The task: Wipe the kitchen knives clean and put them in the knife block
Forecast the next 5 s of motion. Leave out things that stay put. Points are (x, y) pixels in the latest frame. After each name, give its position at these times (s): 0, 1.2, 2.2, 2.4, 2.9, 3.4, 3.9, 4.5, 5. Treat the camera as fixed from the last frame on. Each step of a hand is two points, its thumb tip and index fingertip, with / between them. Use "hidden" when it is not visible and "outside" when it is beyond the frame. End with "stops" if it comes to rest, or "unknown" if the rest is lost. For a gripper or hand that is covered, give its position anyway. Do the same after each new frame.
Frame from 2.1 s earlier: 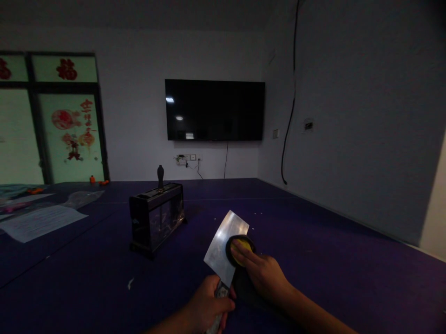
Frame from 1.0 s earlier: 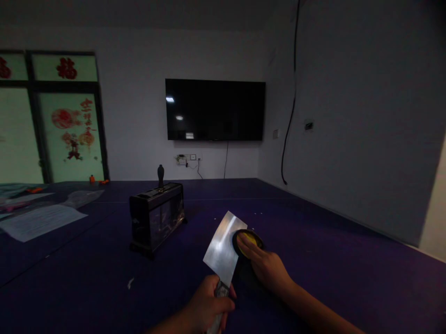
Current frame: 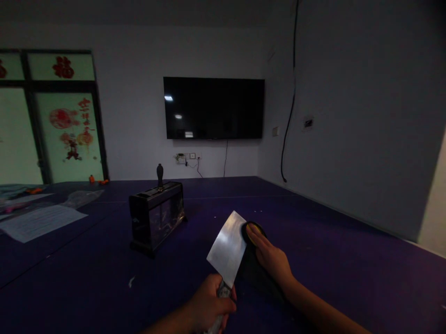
steel cleaver with patterned handle: (226, 256) (228, 245) (230, 257) (228, 257) (226, 258) (226, 257) (231, 258) (231, 258) (235, 250)
yellow and dark gray cloth: (253, 242) (237, 259) (251, 241) (247, 245) (246, 247) (246, 246) (251, 240) (247, 249) (234, 273)
left hand: (234, 309)/(234, 294) (238, 308)/(232, 292) (235, 316)/(238, 299) (236, 314)/(237, 299) (236, 315)/(237, 298) (235, 315)/(237, 298) (233, 319)/(239, 304) (232, 317)/(237, 301) (244, 309)/(245, 289)
right hand: (261, 250)/(245, 229) (238, 288)/(221, 270) (258, 256)/(239, 239) (254, 262)/(233, 248) (248, 262)/(233, 250) (249, 262)/(231, 250) (261, 245)/(244, 230) (255, 256)/(239, 241) (230, 294)/(214, 277)

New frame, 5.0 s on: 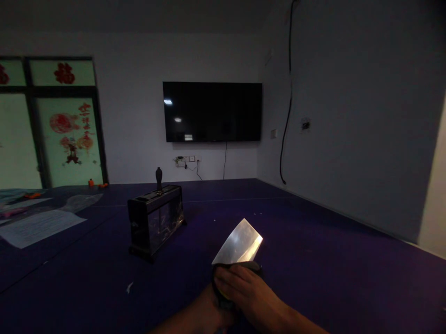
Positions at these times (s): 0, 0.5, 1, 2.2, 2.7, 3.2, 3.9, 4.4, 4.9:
steel cleaver with patterned handle: (233, 254) (236, 249) (227, 260) (233, 246) (237, 246) (227, 266) (235, 249) (236, 247) (229, 265)
yellow and dark gray cloth: (231, 278) (235, 270) (236, 264) (232, 270) (235, 270) (236, 263) (234, 272) (234, 269) (243, 250)
left hand: (242, 315)/(243, 294) (238, 323)/(238, 305) (235, 328)/(237, 311) (238, 319)/(236, 295) (237, 319)/(235, 305) (239, 321)/(237, 309) (242, 319)/(236, 305) (245, 320)/(237, 310) (240, 327)/(237, 314)
right hand: (228, 299)/(212, 282) (235, 287)/(219, 270) (240, 276)/(223, 258) (226, 284)/(214, 270) (231, 275)/(217, 265) (235, 264)/(222, 255) (230, 284)/(217, 269) (231, 277)/(217, 265) (247, 249)/(233, 238)

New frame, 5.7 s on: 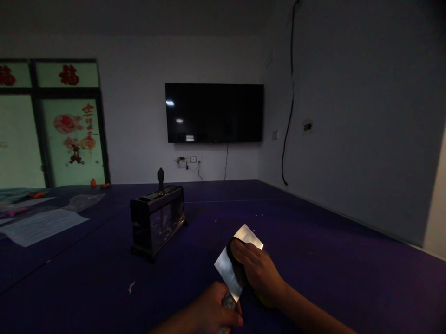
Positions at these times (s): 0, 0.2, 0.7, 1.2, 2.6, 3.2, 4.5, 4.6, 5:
yellow and dark gray cloth: (240, 259) (240, 259) (248, 248) (251, 247) (250, 249) (250, 246) (243, 248) stops
left hand: (243, 328)/(239, 315) (242, 328)/(239, 314) outside/(240, 319) (243, 331)/(240, 317) (239, 314)/(236, 299) (240, 331)/(239, 314) (236, 315)/(234, 300) (237, 317)/(234, 302) (239, 327)/(238, 311)
right hand: (244, 259)/(230, 249) (243, 259)/(230, 249) (255, 247)/(241, 234) (259, 245)/(244, 231) (256, 252)/(241, 240) (255, 249)/(242, 237) (250, 255)/(236, 243) stops

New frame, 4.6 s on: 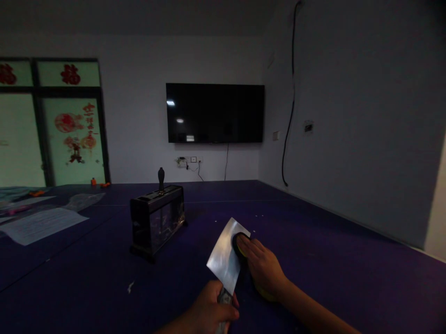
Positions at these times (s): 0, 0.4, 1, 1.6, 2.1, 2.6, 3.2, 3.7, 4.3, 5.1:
yellow and dark gray cloth: (244, 249) (245, 250) (242, 251) (241, 250) (240, 250) (238, 253) (238, 256) (238, 256) (236, 257) (236, 263)
left hand: (237, 317)/(235, 302) (239, 327)/(238, 311) (241, 332)/(241, 316) (241, 320)/(237, 304) (238, 311)/(234, 299) (237, 306)/(232, 295) (238, 322)/(236, 305) (240, 329)/(239, 313) (238, 315)/(235, 300) (237, 302)/(231, 292)
right hand: (251, 256)/(237, 243) (253, 256)/(237, 242) (248, 255)/(233, 243) (247, 257)/(232, 245) (247, 259)/(231, 245) (246, 263)/(231, 250) (241, 265)/(228, 252) (241, 264)/(226, 251) (240, 268)/(224, 256) (240, 273)/(225, 261)

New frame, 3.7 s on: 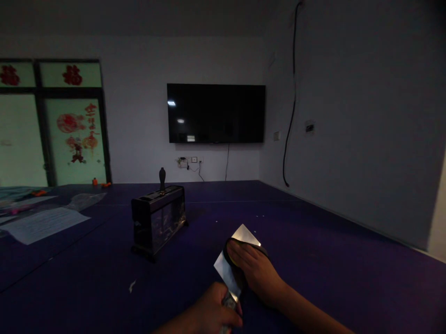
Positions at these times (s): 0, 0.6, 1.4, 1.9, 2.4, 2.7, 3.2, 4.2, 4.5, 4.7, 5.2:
steel cleaver with patterned handle: (227, 266) (222, 262) (219, 258) (219, 257) (224, 253) (233, 248) (232, 248) (223, 254) (232, 251) (234, 250) (225, 253)
yellow and dark gray cloth: (238, 256) (237, 257) (237, 263) (235, 266) (236, 266) (235, 265) (234, 266) (235, 274) (235, 273) (234, 272) (232, 276)
left hand: (240, 329)/(239, 313) (239, 315)/(236, 300) (238, 302)/(231, 292) (238, 306)/(232, 294) (236, 317)/(233, 298) (237, 322)/(236, 303) (239, 320)/(235, 302) (238, 304)/(232, 293) (242, 321)/(239, 296) (240, 322)/(242, 292) (238, 311)/(236, 284)
right hand: (241, 264)/(227, 251) (240, 268)/(224, 256) (241, 273)/(225, 261) (240, 278)/(224, 266) (240, 278)/(223, 266) (239, 276)/(222, 265) (238, 280)/(220, 266) (238, 289)/(222, 277) (236, 290)/(220, 278) (235, 288)/(219, 276) (234, 295)/(218, 282)

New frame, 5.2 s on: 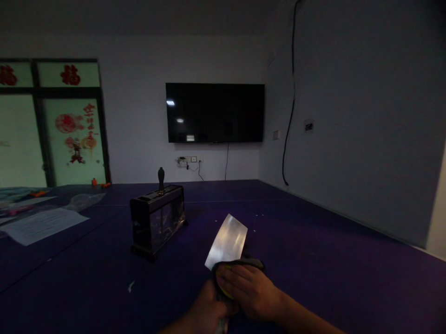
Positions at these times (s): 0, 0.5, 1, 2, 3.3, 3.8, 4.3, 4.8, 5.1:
steel cleaver with patterned handle: (224, 253) (219, 252) (218, 254) (213, 254) (213, 256) (223, 248) (223, 247) (214, 254) (226, 245)
yellow and dark gray cloth: (231, 276) (231, 280) (233, 283) (228, 279) (228, 268) (237, 270) (236, 268) (233, 261) (236, 264)
left hand: (237, 312)/(235, 285) (235, 302)/(232, 280) (238, 298)/(232, 293) (230, 293)/(228, 288) (232, 299)/(228, 290) (238, 308)/(234, 279) (239, 305)/(233, 278) (235, 305)/(229, 293) (237, 312)/(233, 293)
right hand: (233, 296)/(216, 283) (236, 301)/(219, 286) (230, 300)/(211, 283) (231, 293)/(214, 278) (234, 281)/(217, 263) (232, 299)/(209, 275) (232, 295)/(208, 275) (236, 279)/(216, 259) (236, 288)/(212, 269)

